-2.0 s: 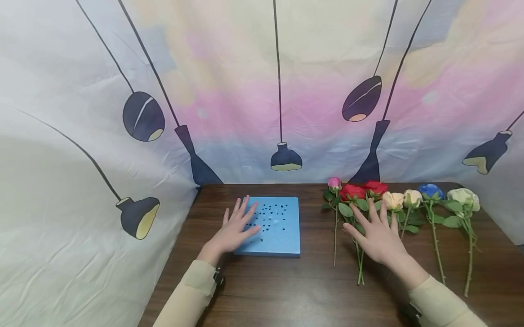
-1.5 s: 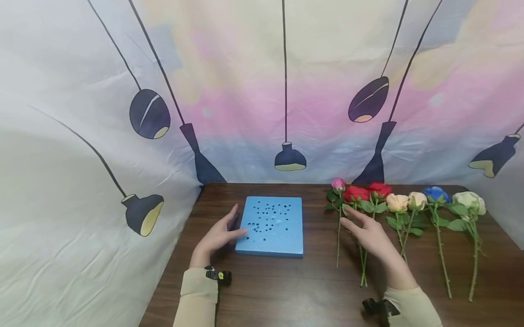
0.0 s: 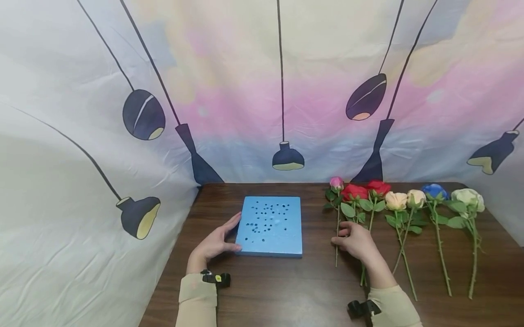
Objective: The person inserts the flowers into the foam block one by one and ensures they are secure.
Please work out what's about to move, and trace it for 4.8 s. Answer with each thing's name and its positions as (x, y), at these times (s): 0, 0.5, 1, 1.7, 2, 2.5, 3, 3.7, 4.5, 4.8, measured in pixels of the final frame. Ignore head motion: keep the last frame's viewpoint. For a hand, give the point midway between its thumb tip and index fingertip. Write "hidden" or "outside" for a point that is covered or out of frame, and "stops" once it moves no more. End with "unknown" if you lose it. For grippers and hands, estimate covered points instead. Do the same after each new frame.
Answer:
pink rose: (338, 209) (336, 209) (320, 204) (317, 180) (308, 173) (296, 169) (289, 166) (287, 173) stops
right hand: (331, 233) (328, 232) (319, 226) (305, 220) (291, 208) (274, 199) (268, 192) (266, 192) stops

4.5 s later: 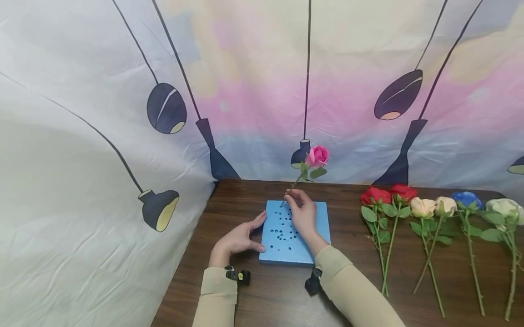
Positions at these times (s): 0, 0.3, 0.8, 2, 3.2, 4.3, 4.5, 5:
pink rose: (301, 175) (305, 174) (316, 192) stops
right hand: (280, 194) (281, 194) (281, 192) (288, 204) (374, 220) (389, 241) (386, 242) (382, 246)

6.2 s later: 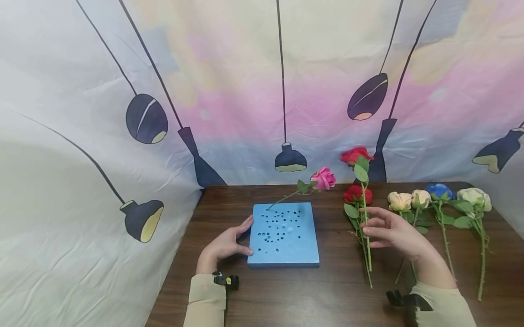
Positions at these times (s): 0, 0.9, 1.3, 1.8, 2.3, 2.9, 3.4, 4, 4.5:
red rose: (364, 200) (345, 172) (332, 164) (328, 160) (330, 162) (330, 164) (334, 166) (330, 170) (328, 169)
right hand: (359, 219) (332, 201) (320, 193) (312, 193) (310, 193) (308, 194) (308, 194) (305, 196) (303, 197)

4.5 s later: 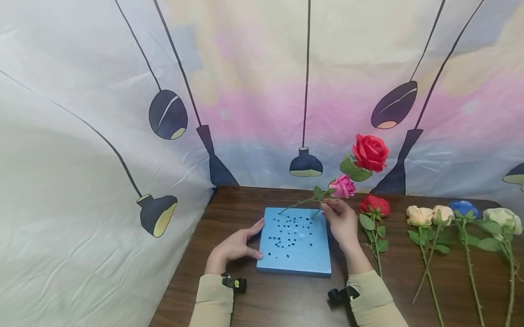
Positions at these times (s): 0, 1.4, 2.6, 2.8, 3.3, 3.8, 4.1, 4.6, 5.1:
red rose: (376, 236) (376, 236) (376, 236) (376, 236) (376, 236) (376, 236) (376, 236) (376, 236) (390, 245)
right hand: (318, 204) (319, 204) (321, 205) (324, 208) (344, 222) (372, 245) (375, 251) (373, 254) (371, 256)

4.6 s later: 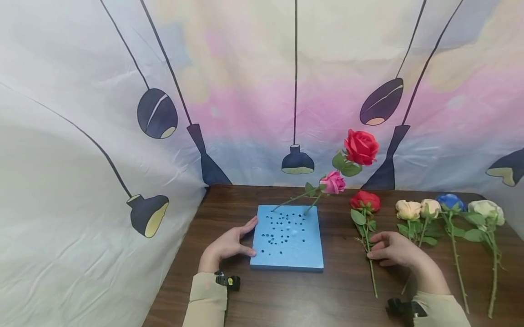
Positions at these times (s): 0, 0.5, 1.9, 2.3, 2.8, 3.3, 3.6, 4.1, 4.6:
red rose: (366, 233) (373, 235) (376, 232) (379, 226) (384, 211) (396, 196) (410, 190) (419, 188) (418, 184)
right hand: (364, 249) (362, 250) (366, 245) (367, 241) (366, 230) (372, 214) (381, 207) (386, 204) (384, 202)

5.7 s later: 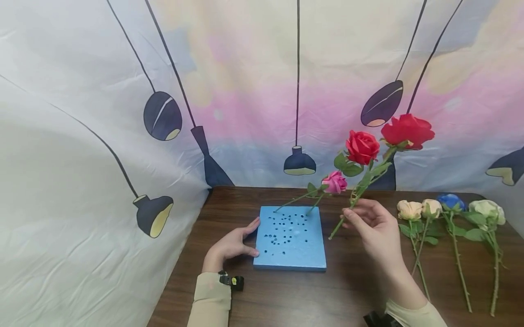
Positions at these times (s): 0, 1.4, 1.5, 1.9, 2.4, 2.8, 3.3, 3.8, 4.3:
red rose: (368, 180) (285, 183) (283, 184) (289, 186) (290, 189) stops
right hand: (342, 209) (272, 208) stops

